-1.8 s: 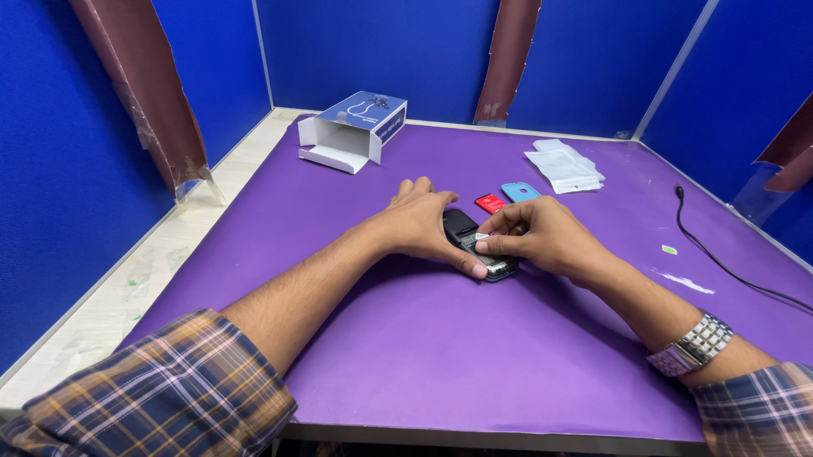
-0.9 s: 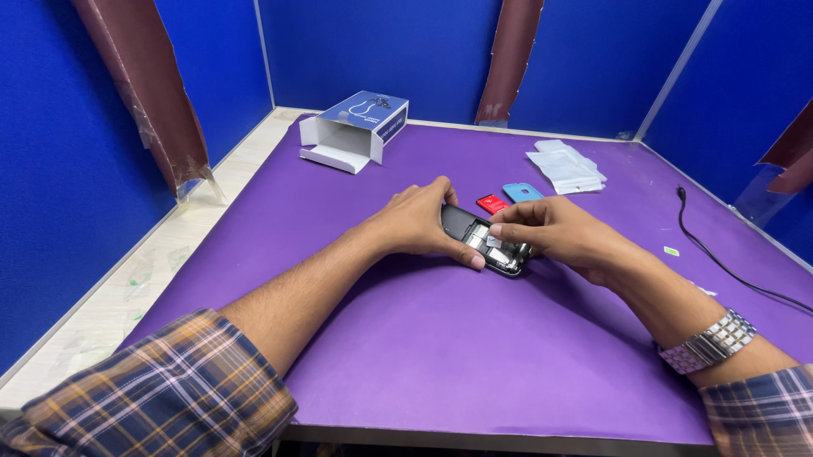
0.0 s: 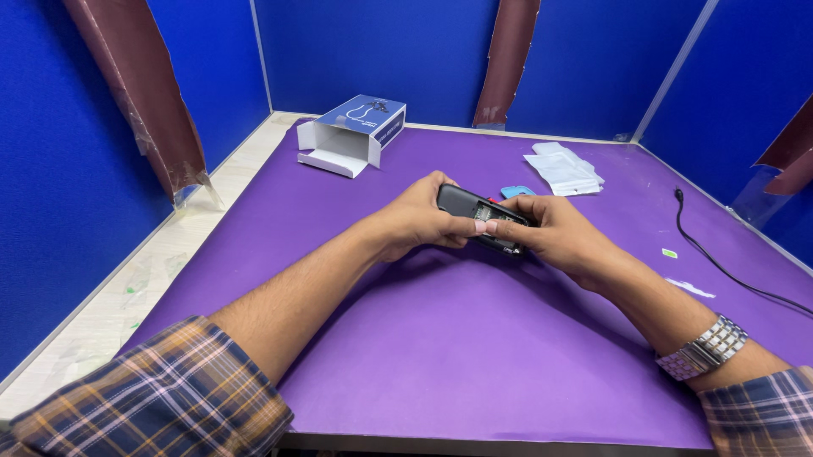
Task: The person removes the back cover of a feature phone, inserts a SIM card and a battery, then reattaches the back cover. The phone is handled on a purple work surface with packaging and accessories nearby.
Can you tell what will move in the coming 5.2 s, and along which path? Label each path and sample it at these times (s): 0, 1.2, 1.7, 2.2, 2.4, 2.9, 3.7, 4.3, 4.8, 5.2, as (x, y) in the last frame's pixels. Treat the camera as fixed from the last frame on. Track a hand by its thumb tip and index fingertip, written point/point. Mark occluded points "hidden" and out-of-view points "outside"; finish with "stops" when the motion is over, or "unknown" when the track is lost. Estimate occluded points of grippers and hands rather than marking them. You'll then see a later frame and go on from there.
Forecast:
left hand: (482, 231)/(460, 200) (479, 223)/(463, 197) (476, 220)/(465, 200) (472, 208)/(467, 197) stops

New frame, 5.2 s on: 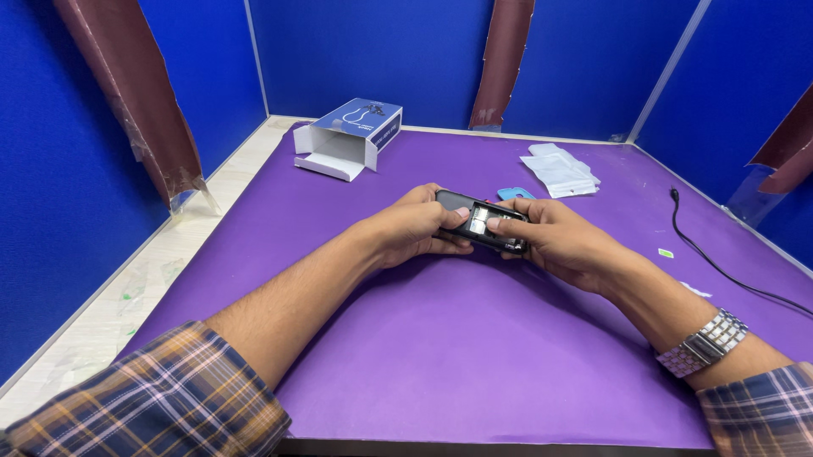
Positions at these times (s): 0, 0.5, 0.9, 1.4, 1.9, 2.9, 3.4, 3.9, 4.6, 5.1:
green SIM card: (666, 253) (666, 253) (666, 253) (665, 252) (664, 251) (581, 231) (518, 216) (502, 216) stops
left hand: (467, 212)/(457, 200) (467, 212)/(459, 201) (469, 214)/(452, 194) (469, 211)/(460, 202) (466, 205)/(467, 214) (467, 205)/(468, 210) (472, 206)/(470, 212) (475, 206)/(478, 214) stops
right hand: (491, 219)/(481, 223) (484, 229)/(481, 225) (484, 230)/(480, 222) (518, 199)/(514, 198) (669, 256)/(671, 243) (647, 228)/(662, 231) (522, 216)/(526, 218) (504, 224)/(517, 217) (503, 225)/(507, 224) (503, 223)/(505, 225)

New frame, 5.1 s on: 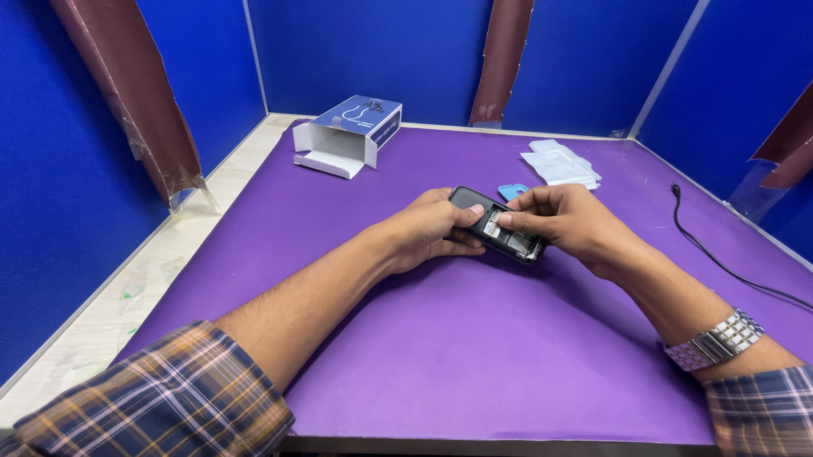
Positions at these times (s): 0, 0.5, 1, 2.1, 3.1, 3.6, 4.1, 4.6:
left hand: (482, 209)/(484, 211) (470, 198)/(473, 203) (477, 210)/(472, 207) stops

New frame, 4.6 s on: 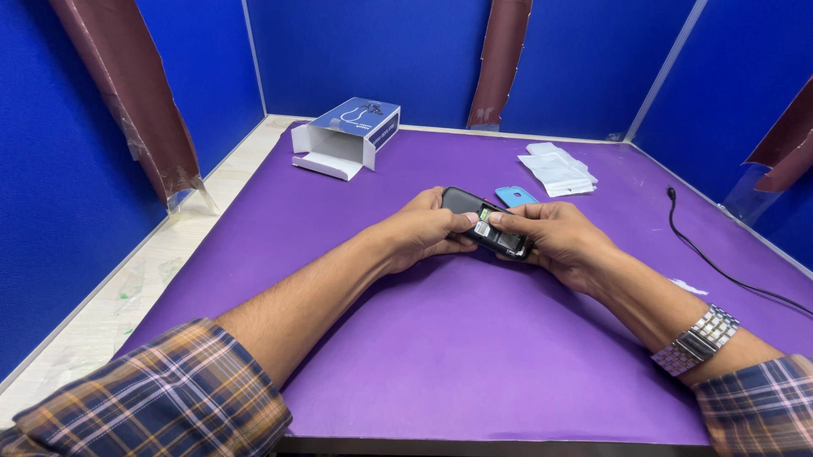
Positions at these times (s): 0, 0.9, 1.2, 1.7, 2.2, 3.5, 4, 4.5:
black feature phone: (486, 223) (484, 217) (479, 203) (447, 211) (445, 214) (447, 217) (450, 217) (454, 212)
white SIM card: (483, 228) (482, 222) (474, 207) (441, 207) (439, 210) (440, 212) hidden hidden
green SIM card: (486, 216) (487, 209) (482, 197) (454, 206) (451, 207) (454, 211) (458, 211) (463, 209)
red phone battery: hidden hidden hidden (492, 215) (495, 222) (510, 208) (516, 205) (512, 195)
left hand: (475, 216)/(471, 211) (477, 205)/(474, 204) (464, 185)/(468, 189) (445, 177)/(450, 192) (441, 179)/(449, 193) (451, 195)/(448, 192) (456, 219)/(448, 190) (462, 214)/(453, 182)
right hand: (494, 216)/(494, 227) (496, 211)/(494, 226) (527, 174)/(508, 200) (484, 232)/(495, 219) (489, 236)/(501, 210) (506, 199)/(500, 210) (514, 195)/(504, 204) (514, 193)/(503, 193)

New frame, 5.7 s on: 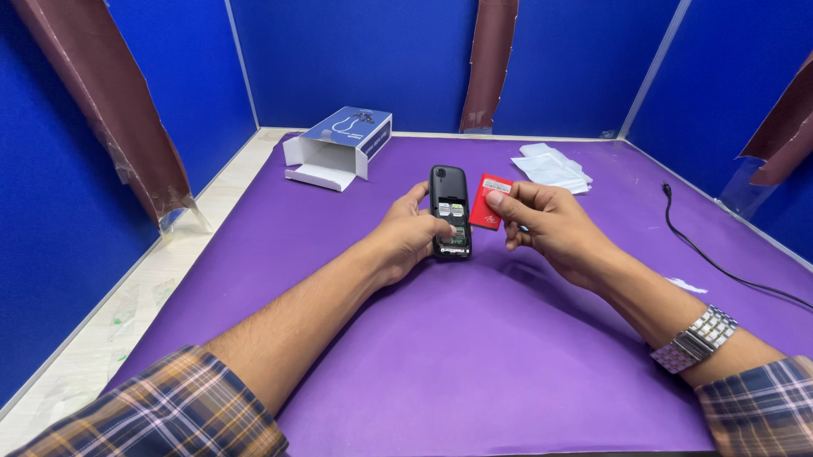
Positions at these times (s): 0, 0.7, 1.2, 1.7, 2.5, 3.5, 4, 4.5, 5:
black feature phone: (450, 213) (462, 226) stops
red phone battery: (490, 202) (473, 221) (468, 227) (467, 230) (463, 234) stops
left hand: (452, 232)/(445, 184) (449, 239)/(471, 189) (456, 231)/(474, 193) (458, 227)/(467, 191) (457, 232)/(470, 202) (452, 234)/(466, 199) (449, 235)/(459, 195) (459, 235)/(465, 189) (465, 220)/(466, 191)
right hand: (493, 193)/(496, 215) (480, 218)/(474, 203) (474, 226)/(477, 211) (474, 228)/(473, 212) (468, 236)/(472, 215) (467, 237)/(469, 215) (469, 237)/(472, 216) (483, 208)/(481, 213) (480, 210)/(479, 220)

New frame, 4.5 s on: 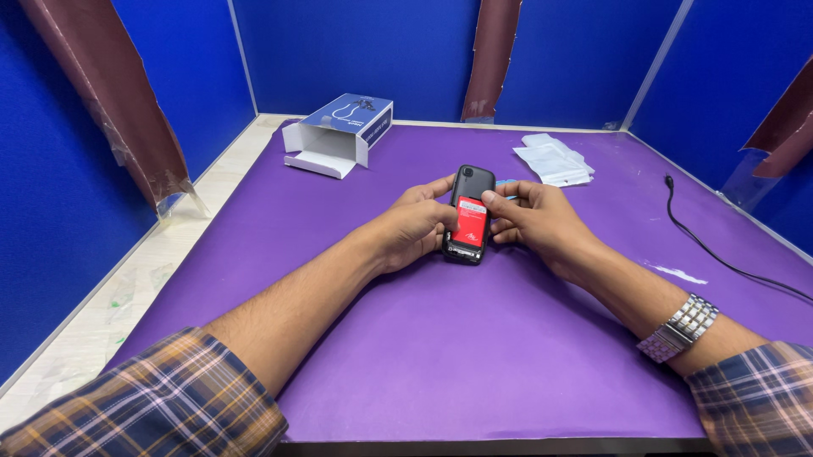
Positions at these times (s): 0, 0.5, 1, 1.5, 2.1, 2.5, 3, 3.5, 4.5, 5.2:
black feature phone: (469, 215) (466, 215) (463, 214) (463, 216) (466, 215) (464, 214) (464, 215) (465, 213) (466, 213) (478, 193)
red phone battery: (470, 222) (467, 223) (464, 223) (463, 226) (465, 221) (462, 221) (461, 224) (463, 221) (462, 222) (468, 198)
left hand: (463, 221)/(469, 176) (469, 207)/(470, 178) (464, 202)/(465, 177) (464, 197)/(467, 178) (470, 211)/(464, 186) (468, 207)/(464, 185) (464, 204)/(467, 187) (467, 203)/(468, 197) (467, 200)/(467, 201) (476, 210)/(470, 198)
right hand: (487, 195)/(485, 200) (484, 197)/(482, 207) (481, 194)/(476, 207) (479, 198)/(477, 214) (488, 188)/(480, 208) (480, 194)/(475, 207) (479, 199)/(475, 209) (482, 194)/(476, 206) (484, 201)/(477, 209) (498, 187)/(484, 199)

